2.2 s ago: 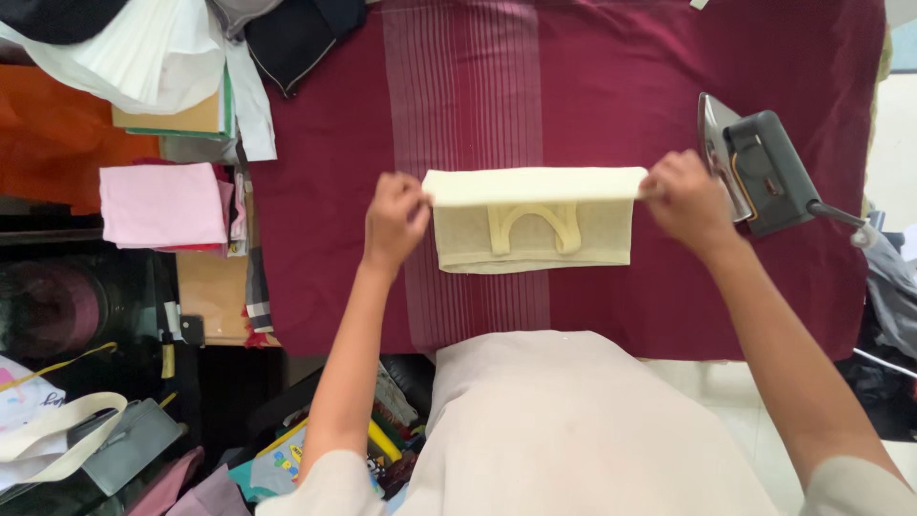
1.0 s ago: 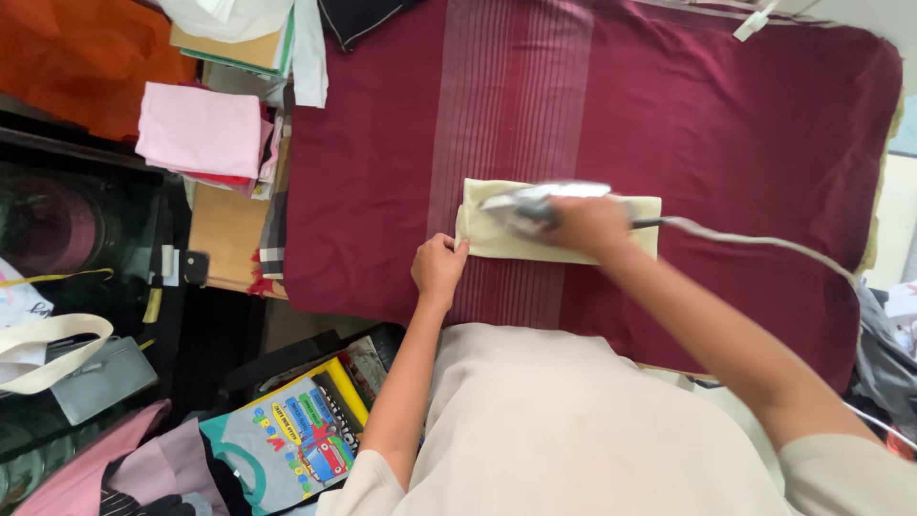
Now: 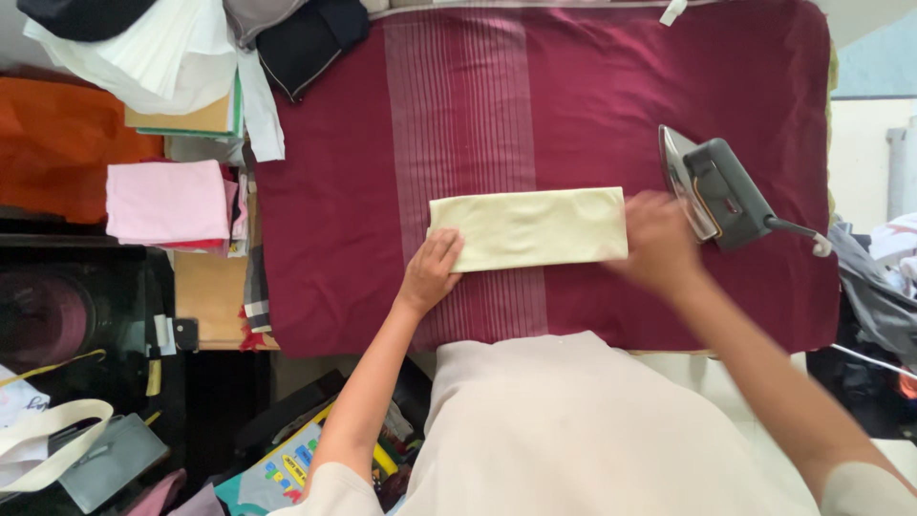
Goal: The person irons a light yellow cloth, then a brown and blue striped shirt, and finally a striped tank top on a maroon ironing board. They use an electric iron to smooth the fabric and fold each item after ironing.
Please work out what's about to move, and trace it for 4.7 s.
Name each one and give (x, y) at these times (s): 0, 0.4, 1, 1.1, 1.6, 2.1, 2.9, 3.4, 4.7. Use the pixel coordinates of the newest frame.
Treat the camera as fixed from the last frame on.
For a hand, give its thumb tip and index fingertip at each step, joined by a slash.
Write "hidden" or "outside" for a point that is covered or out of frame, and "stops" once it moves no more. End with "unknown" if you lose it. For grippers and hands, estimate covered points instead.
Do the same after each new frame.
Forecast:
light yellow cloth: (529, 228) (524, 247) (506, 246) (506, 246) (506, 246) (559, 256) (521, 359) (453, 481) (126, 328)
gray electric iron: (714, 189) (714, 189) (625, 187) (541, 213) (645, 198) (710, 215) (710, 215) hidden hidden
left hand: (457, 272)/(460, 239) (439, 217)/(444, 212) (455, 273)/(422, 242) (450, 271)/(418, 240) (443, 248)/(419, 231) (545, 242)/(524, 223) (518, 334)/(504, 306) (439, 449)/(435, 430) (152, 295)/(127, 287)
right hand: (612, 260)/(633, 209) (624, 241)/(605, 241) (618, 187)/(635, 166) (541, 215)/(561, 199) (634, 181)/(665, 181) (637, 218)/(619, 224) (545, 298)/(519, 310) (473, 402)/(458, 396) (301, 267)/(302, 245)

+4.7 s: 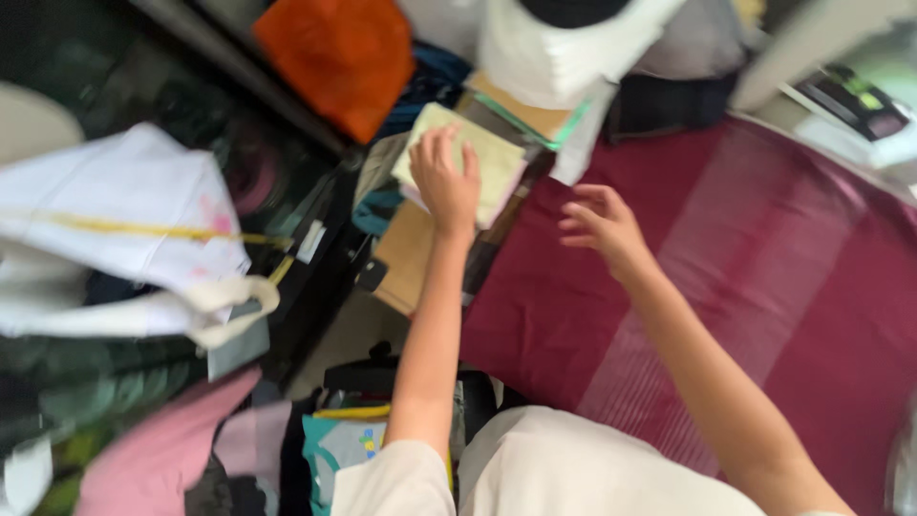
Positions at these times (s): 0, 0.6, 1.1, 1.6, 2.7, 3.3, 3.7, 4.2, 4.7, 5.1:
light yellow cloth: (470, 163) (593, 162) stops
left hand: (468, 147)/(461, 127) (777, 397)/(803, 364) (773, 408)/(800, 364) (839, 456)/(869, 418) outside outside outside outside outside outside
right hand: (576, 208)/(578, 190) outside outside (897, 514)/outside outside outside outside outside outside outside

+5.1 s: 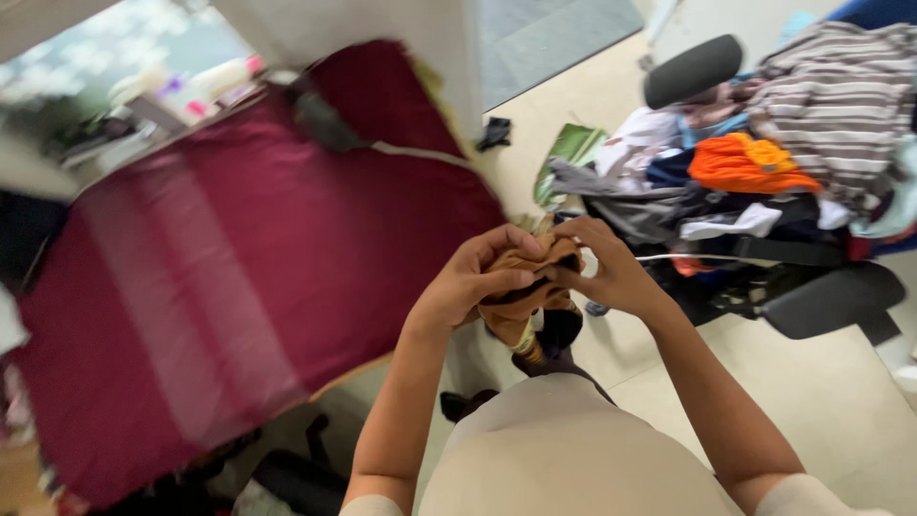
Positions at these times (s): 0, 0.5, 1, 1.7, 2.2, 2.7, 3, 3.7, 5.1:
gray electric iron: (315, 112) (315, 112) (315, 112) (315, 112) (315, 112) (315, 112) (315, 112) (315, 112) (301, 247)
brown and navy shirt with yellow stripes: (530, 294) (265, 498) outside outside (142, 367) (129, 376) (132, 382) (130, 373) (91, 373)
left hand: (525, 274)/(529, 257) (309, 436)/(287, 417) outside outside (156, 283)/(168, 289) (144, 291)/(153, 292) (153, 295)/(163, 294) (282, 290)/(253, 258) (201, 275)/(192, 285)
right hand: (554, 276)/(554, 239) (242, 370)/(239, 372) (301, 465)/(277, 434) (205, 295)/(190, 278) (342, 214)/(352, 218) (332, 218)/(333, 216) (343, 227)/(355, 234) (349, 221)/(356, 229) (278, 262)/(285, 240)

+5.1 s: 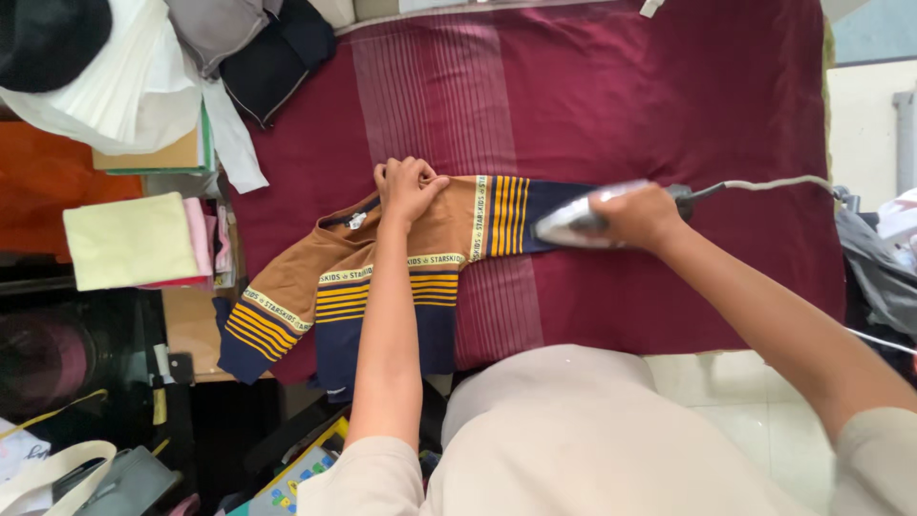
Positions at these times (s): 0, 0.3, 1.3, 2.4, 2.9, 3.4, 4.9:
gray electric iron: (605, 216) (596, 213) (560, 229) (635, 245) (638, 239) (463, 230) (495, 181)
brown and navy shirt with yellow stripes: (384, 287) (384, 287) (384, 287) (384, 287) (392, 282) (386, 278) (432, 268)
left hand: (447, 180)/(430, 184) (447, 182)/(429, 187) (453, 183)/(436, 187) (452, 180)/(433, 185) (416, 185)/(404, 190) (407, 191)/(402, 195) (421, 217)/(410, 215)
right hand: (578, 224)/(600, 203) (576, 220)/(599, 199) (557, 210)/(586, 204) (643, 217)/(673, 222) (654, 197)/(660, 212) (454, 209)/(480, 206) (505, 211)/(495, 205)

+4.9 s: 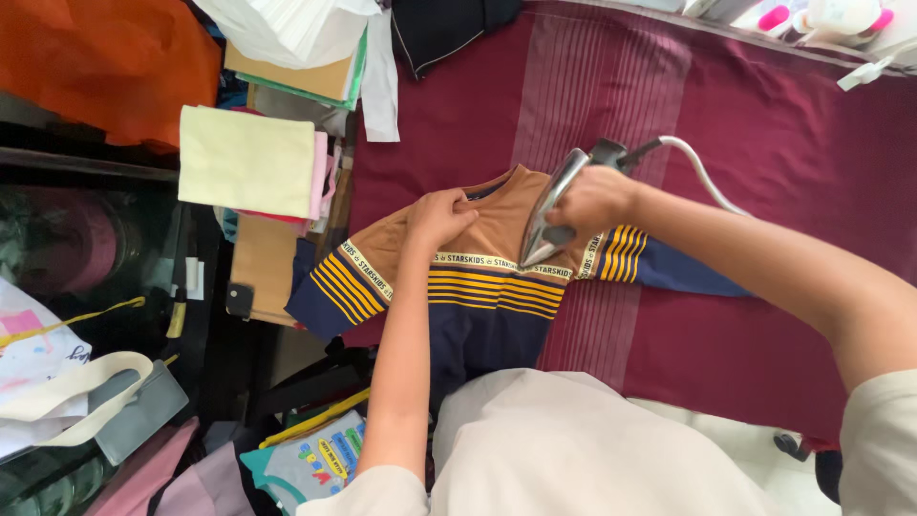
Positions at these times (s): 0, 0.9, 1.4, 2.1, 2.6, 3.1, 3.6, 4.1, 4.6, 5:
gray electric iron: (569, 205) (763, 155) (807, 157) (807, 157) (762, 187) (644, 249) (665, 281) (691, 317) (696, 332) (532, 273)
brown and navy shirt with yellow stripes: (480, 280) (476, 267) (507, 208) (521, 148) stops
left hand: (474, 207)/(462, 199) (518, 173)/(505, 157) (505, 46)/(529, 38) (477, 240)/(487, 223) (572, 273)/(568, 225) (576, 257)/(579, 210) (575, 247)/(578, 201) (577, 248)/(577, 200) (470, 239)/(456, 212) (475, 214)/(465, 215)
right hand: (564, 234)/(555, 223) (744, 151)/(783, 124) (823, 202)/(838, 198) (739, 312)/(742, 284) (755, 169)/(786, 161) (648, 217)/(670, 229) (668, 254)/(693, 266) (699, 292)/(721, 310) (717, 301)/(705, 308) (532, 241)/(535, 249)

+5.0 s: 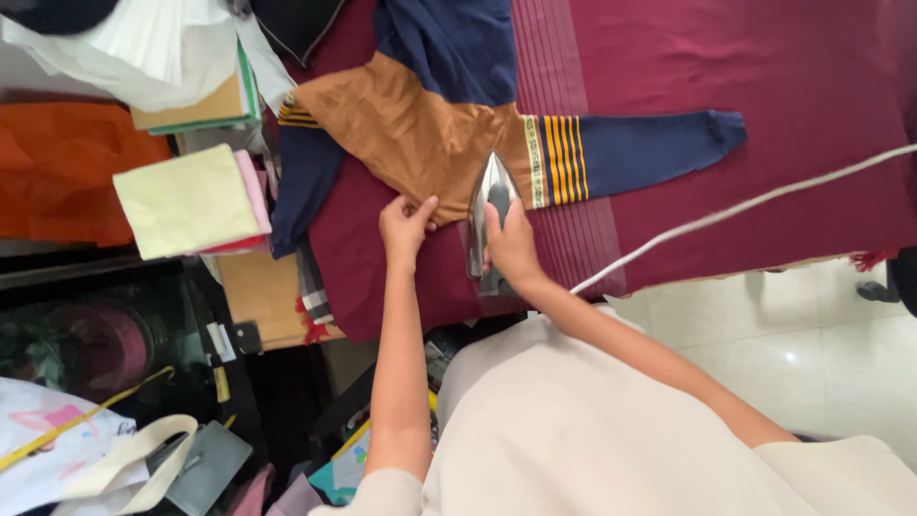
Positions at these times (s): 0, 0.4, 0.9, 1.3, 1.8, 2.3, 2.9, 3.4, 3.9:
gray electric iron: (493, 222) (485, 190) (484, 149) (462, 170) (463, 216) (664, 50) (702, 42) stops
brown and navy shirt with yellow stripes: (437, 112) (437, 112) (437, 112) (437, 112) (437, 112) (434, 136) (482, 261) (410, 273) (390, 3)
left hand: (433, 199)/(426, 205) (427, 206)/(424, 205) (423, 203)/(420, 204) (426, 198)/(422, 206) (374, 157)/(350, 160) (440, 188)/(435, 174) (525, 315)/(516, 292) (332, 238)/(316, 245) (334, 121)/(324, 133)
right hand: (487, 197)/(495, 204) (483, 162)/(505, 138) (484, 117)/(491, 129) (455, 156)/(468, 158) (440, 197)/(453, 170) (631, 51)/(665, 29) (405, 294)/(387, 315) outside (842, 20)/(835, 14)

